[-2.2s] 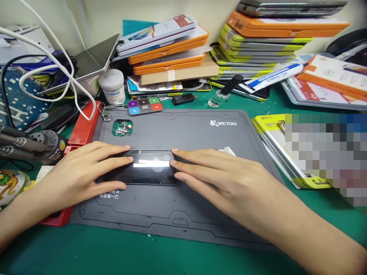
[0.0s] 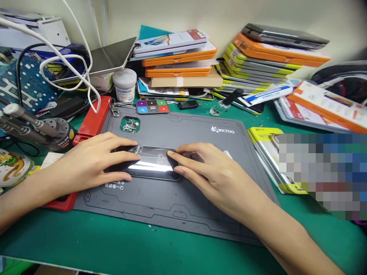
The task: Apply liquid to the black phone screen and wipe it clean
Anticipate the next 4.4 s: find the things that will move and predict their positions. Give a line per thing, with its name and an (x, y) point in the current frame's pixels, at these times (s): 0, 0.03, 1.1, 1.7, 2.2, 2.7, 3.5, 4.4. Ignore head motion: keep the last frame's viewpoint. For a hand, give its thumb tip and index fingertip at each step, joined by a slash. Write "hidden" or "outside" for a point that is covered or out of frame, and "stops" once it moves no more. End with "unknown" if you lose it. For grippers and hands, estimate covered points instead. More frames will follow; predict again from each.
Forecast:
left hand: (129, 178)/(139, 159) (130, 178)/(139, 158) (129, 178)/(136, 140) (129, 177)/(133, 138) (129, 179)/(135, 140) (129, 179)/(135, 137) (128, 178)/(136, 140) (128, 183)/(138, 148)
right hand: (178, 166)/(167, 156) (178, 166)/(167, 155) (183, 180)/(169, 172) (181, 192)/(172, 184) (206, 152)/(188, 158) (170, 172)/(163, 149) (187, 157)/(163, 156) (194, 166)/(169, 176)

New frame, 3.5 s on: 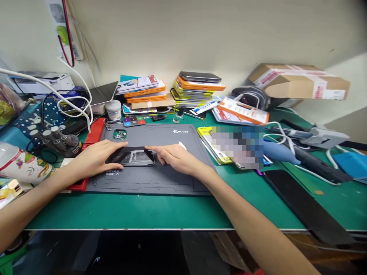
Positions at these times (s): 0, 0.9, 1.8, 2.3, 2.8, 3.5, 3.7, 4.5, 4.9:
white cleaning cloth: (182, 146) (182, 146) (182, 146) (182, 146) (182, 146) (182, 146) (182, 146) (172, 153) (150, 161)
left hand: (124, 167)/(127, 144) (125, 171)/(129, 148) (125, 170)/(130, 147) (125, 169)/(130, 146) (124, 167)/(127, 143) (124, 166)/(127, 140) (124, 166)/(128, 140) (125, 167)/(126, 142) (121, 156)/(123, 141)
right hand: (155, 147)/(145, 152) (157, 149)/(151, 164) (145, 168)/(146, 147) (147, 167)/(146, 147) (173, 135)/(167, 123) (165, 138)/(160, 131) (169, 135)/(164, 128) (166, 145)/(165, 147) (149, 156)/(147, 158)

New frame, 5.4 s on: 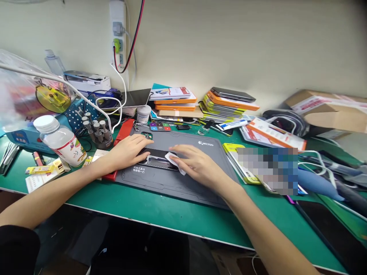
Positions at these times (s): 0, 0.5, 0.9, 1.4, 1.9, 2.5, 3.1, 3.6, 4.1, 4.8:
white cleaning cloth: (175, 162) (177, 162) (179, 162) (182, 163) (181, 159) (186, 158) (171, 157) (171, 156) (172, 159) (170, 156)
left hand: (149, 154)/(152, 144) (149, 153)/(152, 144) (149, 153)/(153, 144) (151, 153)/(152, 143) (152, 168)/(154, 145) (151, 166)/(155, 142) (153, 167)/(151, 148) (150, 139)/(154, 139) (151, 142)/(153, 141) (148, 141)/(151, 139)
right hand: (176, 160)/(168, 158) (179, 160)/(168, 159) (178, 159)/(167, 157) (184, 157)/(173, 155) (181, 156)/(178, 158) (189, 151)/(183, 151) (174, 164)/(167, 163) (173, 165)/(165, 161) (173, 165)/(164, 161) (171, 162)/(164, 158)

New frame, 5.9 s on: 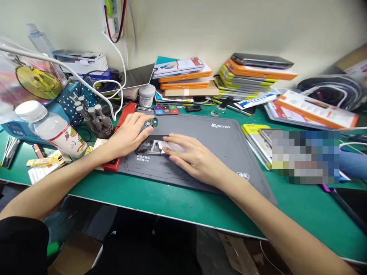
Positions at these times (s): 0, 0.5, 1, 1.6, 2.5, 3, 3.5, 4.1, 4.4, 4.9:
white cleaning cloth: (170, 147) (175, 139) (166, 145) (168, 145) (168, 146) (162, 146) (139, 149) (150, 149) (139, 148) (136, 151)
left hand: (152, 128)/(155, 119) (148, 125)/(151, 115) (147, 125)/(150, 117) (146, 125)/(150, 118) (143, 123)/(150, 120) (134, 123)/(142, 129) (135, 125)/(139, 133) (137, 127)/(139, 136) (137, 126)/(138, 136) (138, 127)/(138, 139)
right hand: (174, 151)/(163, 146) (175, 151)/(165, 146) (169, 151)/(159, 144) (171, 149)/(162, 142) (172, 152)/(161, 146) (169, 157)/(158, 149) (147, 163)/(136, 151) (157, 164)/(143, 151) (147, 164)/(133, 152) (142, 159)/(135, 150)

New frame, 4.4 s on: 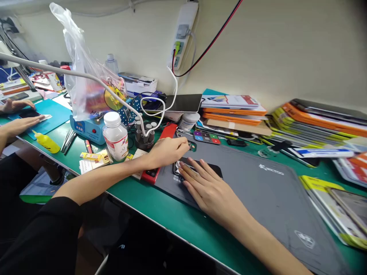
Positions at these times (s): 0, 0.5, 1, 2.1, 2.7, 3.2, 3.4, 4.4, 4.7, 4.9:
white cleaning cloth: (179, 166) (174, 169) (186, 159) (182, 152) (178, 164) (208, 166) (214, 173) (215, 166) stops
left hand: (184, 145)/(182, 154) (184, 146)/(180, 157) (185, 147)/(178, 155) (180, 137)/(173, 143) (181, 139)/(175, 146) (176, 130)/(179, 137) (169, 119)/(181, 117) (176, 119)/(183, 116) (177, 119)/(185, 118) (178, 120)/(187, 119)
right hand: (186, 185)/(175, 168) (182, 178)/(174, 167) (189, 174)/(179, 164) (185, 166)/(177, 156) (184, 178)/(175, 165) (210, 158)/(202, 162) (257, 147)/(225, 140) (209, 162)/(205, 155) (208, 163)/(206, 156) (210, 159)/(212, 157)

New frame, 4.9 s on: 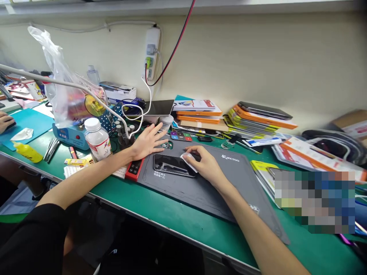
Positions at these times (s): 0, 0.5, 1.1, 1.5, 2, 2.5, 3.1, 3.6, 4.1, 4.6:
white cleaning cloth: (188, 161) (186, 161) (182, 159) (187, 157) (183, 156) (180, 157) (177, 157) (170, 162) (192, 154) (195, 158)
left hand: (153, 123)/(162, 122) (154, 125)/(162, 124) (157, 126)/(165, 124) (158, 126)/(167, 126) (160, 128)/(171, 130) (161, 131)/(172, 133) (172, 148)/(177, 145) (177, 156)/(172, 158) (170, 137)/(164, 150) (171, 137)/(162, 146)
right hand: (183, 154)/(185, 152) (181, 155)/(181, 153) (180, 156)/(180, 156) (183, 154)/(181, 152) (182, 156)/(180, 158) (181, 158)/(175, 160) (184, 154)/(185, 155) (178, 157)/(179, 159) (199, 146)/(199, 142) (193, 149)/(190, 147)

